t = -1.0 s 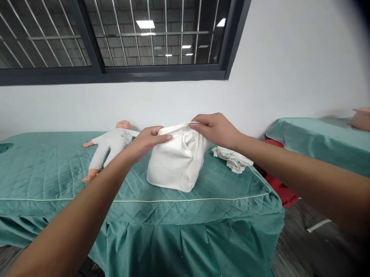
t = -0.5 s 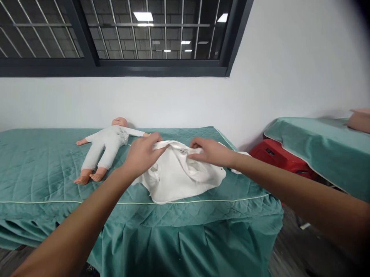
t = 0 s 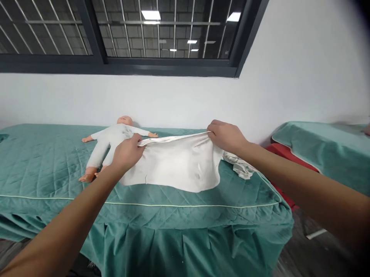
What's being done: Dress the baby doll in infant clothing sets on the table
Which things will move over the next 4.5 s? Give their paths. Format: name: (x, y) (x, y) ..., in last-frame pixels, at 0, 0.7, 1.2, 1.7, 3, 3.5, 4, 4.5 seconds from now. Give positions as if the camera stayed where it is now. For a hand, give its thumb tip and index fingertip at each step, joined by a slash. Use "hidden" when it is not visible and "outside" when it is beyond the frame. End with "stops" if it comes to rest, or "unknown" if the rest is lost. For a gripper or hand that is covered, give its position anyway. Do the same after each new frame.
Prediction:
white printed baby shirt: (176, 162) (180, 165) (179, 169) (175, 165) (177, 154) (178, 154) (178, 154) (179, 149)
left hand: (144, 143)/(141, 143) (147, 150)/(146, 149) (172, 153)/(170, 150) (172, 149)/(167, 139) (170, 141)/(167, 136) (172, 140)/(167, 136) (173, 143)/(167, 139) (176, 149)/(170, 144)
right hand: (211, 131)/(209, 136) (203, 144)/(200, 139) (183, 155)/(190, 151) (176, 152)/(183, 142) (183, 143)/(187, 135) (181, 142)/(186, 136) (180, 143)/(185, 138) (180, 149)/(186, 143)

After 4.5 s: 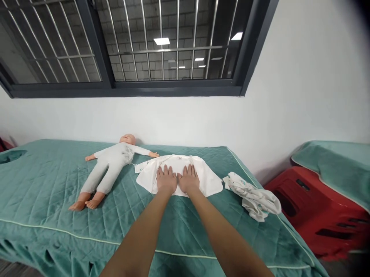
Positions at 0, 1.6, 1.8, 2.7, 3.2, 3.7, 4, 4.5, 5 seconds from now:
left hand: (175, 173)/(170, 166) (176, 170)/(172, 166) (177, 166)/(172, 161) (172, 160)/(168, 154) (172, 160)/(168, 154) (172, 160)/(167, 156) (173, 161)/(167, 156) (174, 163)/(167, 159) (174, 166)/(167, 161)
right hand: (179, 173)/(187, 166) (182, 163)/(186, 161) (183, 162)/(188, 160) (182, 161)/(188, 155) (182, 161)/(188, 154) (180, 161)/(186, 156) (180, 163)/(182, 161) (180, 165)/(182, 161) unknown

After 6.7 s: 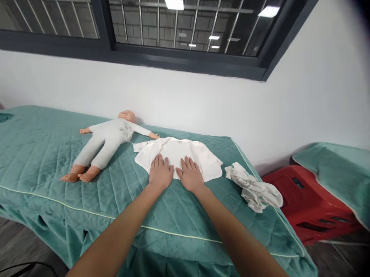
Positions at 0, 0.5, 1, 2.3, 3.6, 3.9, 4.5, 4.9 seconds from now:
white printed baby shirt: (177, 158) (182, 163) (182, 163) (182, 163) (166, 163) (167, 163) (166, 166) (167, 166)
baby doll: (113, 133) (113, 133) (115, 130) (184, 150) (188, 155) (188, 155) (189, 155) (191, 156)
left hand: (172, 165)/(166, 158) (99, 144)/(96, 137) (97, 130)/(105, 135) (174, 154)/(175, 152) (129, 143)/(129, 141) (153, 143)/(152, 140) (151, 140)/(151, 143) (147, 142)/(150, 143)
right hand: (178, 168)/(182, 159) (145, 139)/(148, 129) (121, 114)/(136, 113) (188, 130)/(195, 129) (161, 140)/(164, 137) (160, 139)/(164, 136) (161, 139)/(164, 137) (164, 142)/(168, 140)

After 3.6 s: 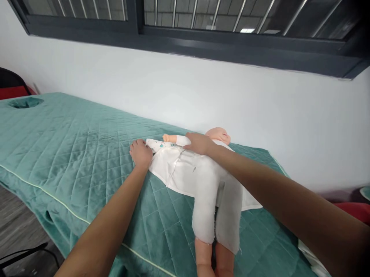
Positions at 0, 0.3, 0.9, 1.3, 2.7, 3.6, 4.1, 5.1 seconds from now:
white printed baby shirt: (182, 171) (183, 171) (182, 174) (184, 174) (184, 171) (185, 170) (189, 159) (193, 159)
baby doll: (215, 169) (215, 169) (215, 169) (218, 171) (217, 170) (219, 167) (212, 164) (204, 164)
left hand: (146, 145)/(145, 142) (173, 149)/(171, 144) (170, 144)/(169, 147) (166, 146)/(168, 147) (174, 145)/(170, 144) (175, 148)/(174, 148) (199, 141)/(197, 143) (197, 183)/(198, 171)
right hand: (183, 147)/(186, 142) (182, 145)/(186, 141) (183, 146)/(186, 143) (186, 149)/(190, 147) (199, 139)/(198, 136) (244, 161)/(241, 161) (232, 161)/(230, 157) (221, 167)/(219, 155)

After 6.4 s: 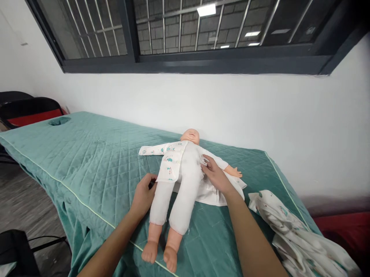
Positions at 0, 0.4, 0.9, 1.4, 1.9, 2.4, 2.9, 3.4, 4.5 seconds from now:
white printed baby shirt: (173, 163) (173, 163) (173, 163) (173, 164) (173, 163) (205, 187) (205, 187) (205, 187) (212, 177)
left hand: (159, 181)/(160, 182) (155, 185)/(156, 185) (154, 186)/(156, 187) (154, 186)/(156, 186) (154, 182)/(154, 184) (152, 176)/(152, 180) (223, 161)/(221, 161) (230, 167)/(233, 166) (222, 169)/(221, 166)
right hand: (201, 165)/(202, 155) (202, 164)/(202, 155) (202, 164)/(202, 155) (202, 164)/(202, 155) (214, 157)/(213, 162) (226, 157)/(233, 163) (238, 155)/(243, 165) (254, 163)/(252, 171) (257, 162)/(264, 172)

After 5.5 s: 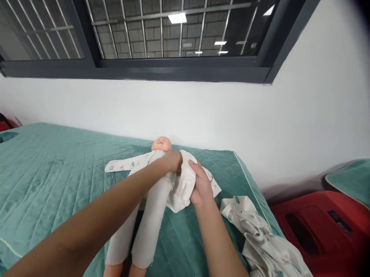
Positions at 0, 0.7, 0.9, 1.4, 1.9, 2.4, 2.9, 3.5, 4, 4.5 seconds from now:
white printed baby shirt: (182, 181) (172, 174) (173, 173) (161, 174) (157, 177) (152, 175) (153, 176) (153, 178) (152, 181) (147, 180)
left hand: (183, 168)/(183, 165) (172, 162)/(178, 154) (170, 161)/(176, 158) (162, 150)/(162, 152) (158, 150)/(159, 149) (141, 152)/(142, 151) (121, 194)/(123, 188) (124, 207)/(127, 197) (116, 205)/(119, 198) (123, 202)/(127, 195)
right hand: (187, 161)/(189, 157) (147, 183)/(137, 180) (144, 188)/(142, 173) (149, 197)/(145, 199) (149, 200)/(146, 201) (152, 183)/(154, 194) (170, 212)/(166, 202) (174, 215)/(172, 206) (179, 220)/(177, 207) (160, 210)/(158, 200)

